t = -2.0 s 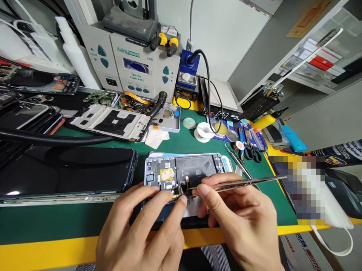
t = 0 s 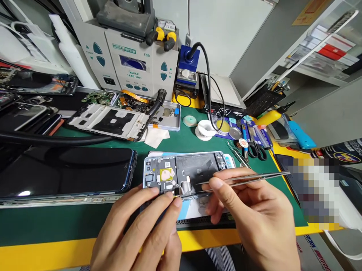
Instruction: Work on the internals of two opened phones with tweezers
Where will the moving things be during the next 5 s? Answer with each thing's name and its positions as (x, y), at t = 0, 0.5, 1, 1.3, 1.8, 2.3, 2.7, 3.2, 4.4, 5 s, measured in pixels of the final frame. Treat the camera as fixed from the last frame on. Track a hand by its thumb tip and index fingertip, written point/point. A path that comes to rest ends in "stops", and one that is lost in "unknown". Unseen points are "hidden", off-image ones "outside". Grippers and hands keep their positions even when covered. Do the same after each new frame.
long perforated metal tweezers: (240, 180) (236, 184) (235, 186) (234, 184) (230, 187) (232, 188) (230, 188) (233, 187) (227, 184) (231, 187)
left hand: (157, 216)/(183, 204) (176, 220)/(183, 203) (196, 223)/(189, 196) (175, 218)/(185, 203) (155, 224)/(178, 209) (158, 219)/(179, 208) (159, 218)/(177, 208) (158, 218)/(178, 209) (152, 227)/(171, 214) (150, 227)/(172, 213)
right hand: (212, 178)/(213, 181) (200, 186)/(202, 191) (196, 188)/(197, 202) (200, 186)/(201, 206) (193, 186)/(198, 219) (191, 190)/(196, 219) (193, 189)/(194, 202) (198, 187)/(199, 197) (190, 186)/(193, 221) (193, 188)/(195, 193)

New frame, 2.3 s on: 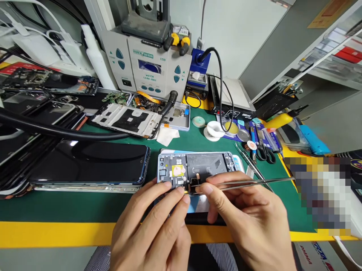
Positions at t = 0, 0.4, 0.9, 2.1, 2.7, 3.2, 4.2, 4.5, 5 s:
left hand: (171, 210)/(190, 201) (171, 209)/(189, 201) (171, 209)/(191, 201) (165, 216)/(183, 206) (163, 217)/(185, 205) (166, 217)/(183, 204) (164, 220)/(184, 204) (163, 214)/(183, 201) (166, 213)/(185, 204)
right hand: (203, 185)/(207, 211) (204, 184)/(205, 196) (210, 183)/(209, 192) (201, 181)/(205, 213) (204, 183)/(206, 188) (203, 183)/(205, 192) (202, 181)/(205, 208) (204, 182)/(204, 206) (203, 183)/(206, 200)

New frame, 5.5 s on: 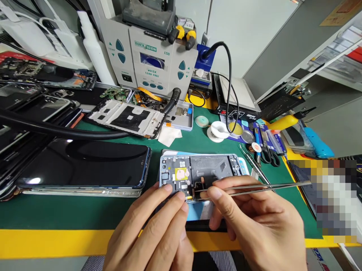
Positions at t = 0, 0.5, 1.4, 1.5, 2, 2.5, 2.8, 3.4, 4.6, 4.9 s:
left hand: (164, 223)/(188, 211) (166, 221)/(189, 213) (168, 216)/(191, 210) (167, 216)/(190, 209) (166, 219)/(190, 213) (167, 219)/(191, 218) (168, 219)/(192, 213) (168, 219)/(193, 213) (167, 219)/(192, 217) (167, 221)/(191, 220)
right hand: (211, 188)/(212, 210) (211, 188)/(213, 206) (221, 187)/(223, 191) (222, 188)/(223, 191) (225, 186)/(226, 190) (226, 185)/(230, 191) (228, 184)/(229, 190) (214, 186)/(215, 198) (224, 185)/(227, 192) (224, 184)/(228, 190)

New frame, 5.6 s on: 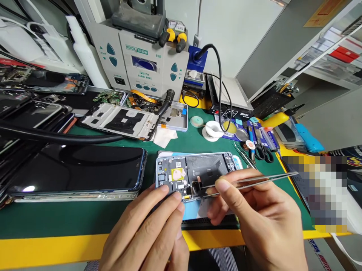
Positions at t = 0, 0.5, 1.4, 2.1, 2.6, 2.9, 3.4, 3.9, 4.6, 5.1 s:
long perforated metal tweezers: (247, 184) (237, 187) (238, 190) (241, 189) stops
right hand: (218, 182)/(220, 188) (200, 186)/(202, 195) (200, 190)/(201, 198) (205, 187)/(205, 196) (203, 187)/(204, 196) (202, 188)/(204, 195) (203, 188)/(205, 197) (206, 185)/(208, 193) (206, 189)/(211, 196) (206, 189)/(209, 198)

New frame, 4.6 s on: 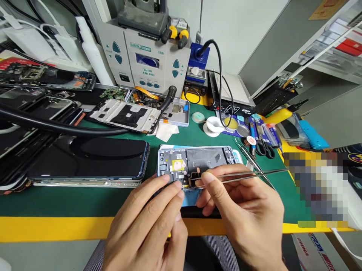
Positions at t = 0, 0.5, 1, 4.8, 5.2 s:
long perforated metal tweezers: (238, 178) (239, 177) (239, 178) (244, 236) (248, 236)
left hand: (166, 204)/(185, 196) (164, 207)/(184, 199) (162, 207)/(184, 197) (180, 207)/(194, 189) (181, 206)/(194, 189)
right hand: (204, 176)/(209, 183) (204, 177)/(207, 185) (205, 176)/(206, 185) (217, 219)/(214, 205) (220, 215)/(224, 207)

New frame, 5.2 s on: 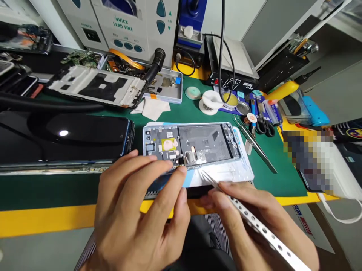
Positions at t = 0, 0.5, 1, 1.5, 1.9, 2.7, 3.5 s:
long perforated metal tweezers: (249, 219) (277, 241) (261, 236) (255, 227) (253, 224) (257, 229) (254, 229)
left hand: (173, 191)/(186, 172) (172, 198)/(192, 180) (172, 199)/(192, 178) (170, 198)/(189, 176) (171, 201)/(189, 176) (174, 203)/(195, 177) (174, 195)/(184, 175)
right hand: (217, 199)/(222, 190) (234, 188)/(246, 209) (215, 187)/(235, 202) (215, 185)/(230, 196) (214, 185)/(231, 195) (212, 187)/(226, 198) (210, 182)/(220, 191)

